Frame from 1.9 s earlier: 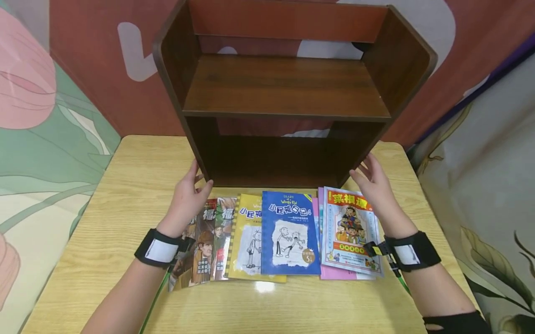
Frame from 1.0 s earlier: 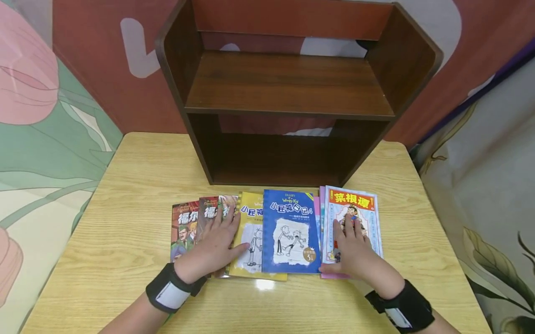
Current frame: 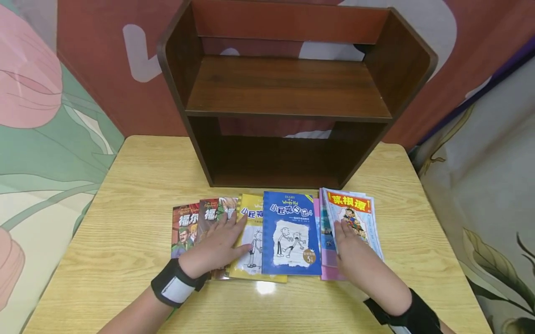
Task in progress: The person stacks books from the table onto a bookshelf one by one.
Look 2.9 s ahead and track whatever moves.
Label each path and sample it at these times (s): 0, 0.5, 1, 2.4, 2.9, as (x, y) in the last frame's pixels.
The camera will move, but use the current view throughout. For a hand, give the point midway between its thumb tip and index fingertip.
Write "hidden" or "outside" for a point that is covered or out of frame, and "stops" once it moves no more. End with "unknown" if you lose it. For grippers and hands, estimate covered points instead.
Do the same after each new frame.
stack of pale comic books with red and yellow title: (351, 228) (321, 212) (298, 233) (276, 224) (280, 203)
left hand: (251, 230) (253, 221) (266, 226) (251, 222) (258, 207)
right hand: (340, 237) (336, 227) (307, 255) (304, 231) (313, 211)

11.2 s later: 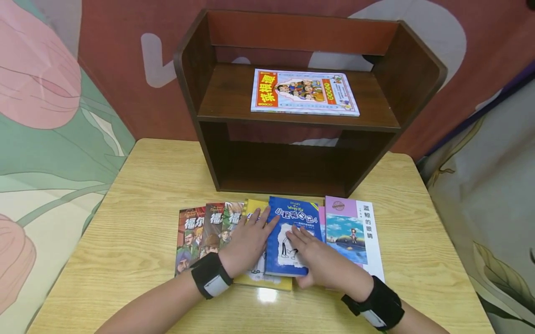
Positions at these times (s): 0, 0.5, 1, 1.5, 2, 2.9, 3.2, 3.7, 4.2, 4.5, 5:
blue Diary of a Wimpy Kid book: (295, 237) (296, 235) (290, 230) (295, 226) (295, 224) (300, 219) (299, 211) (290, 192) (286, 192) (286, 196) (286, 200)
left hand: (277, 229) (282, 226) (281, 228) (285, 233) (286, 244) (276, 217) (275, 212) (269, 194) (268, 196) (270, 202) (273, 213)
right hand: (291, 258) (294, 259) (300, 252) (305, 246) (312, 243) (320, 231) (320, 225) (312, 202) (309, 200) (306, 210) (304, 218)

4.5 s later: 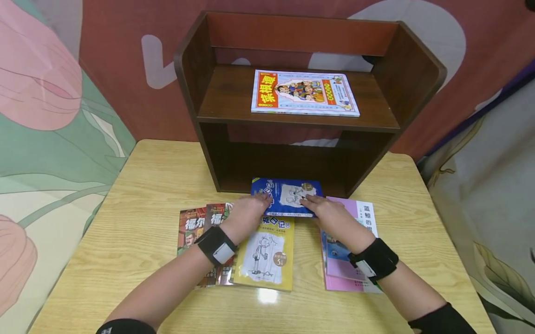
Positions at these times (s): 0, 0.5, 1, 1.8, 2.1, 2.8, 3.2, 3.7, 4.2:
blue Diary of a Wimpy Kid book: (287, 197) (286, 200) (286, 193) (285, 173) (286, 169) stops
left hand: (270, 203) (273, 214) (273, 204) (274, 185) (274, 180) stops
right hand: (306, 210) (305, 219) (304, 211) (304, 189) (304, 183) (304, 180) stops

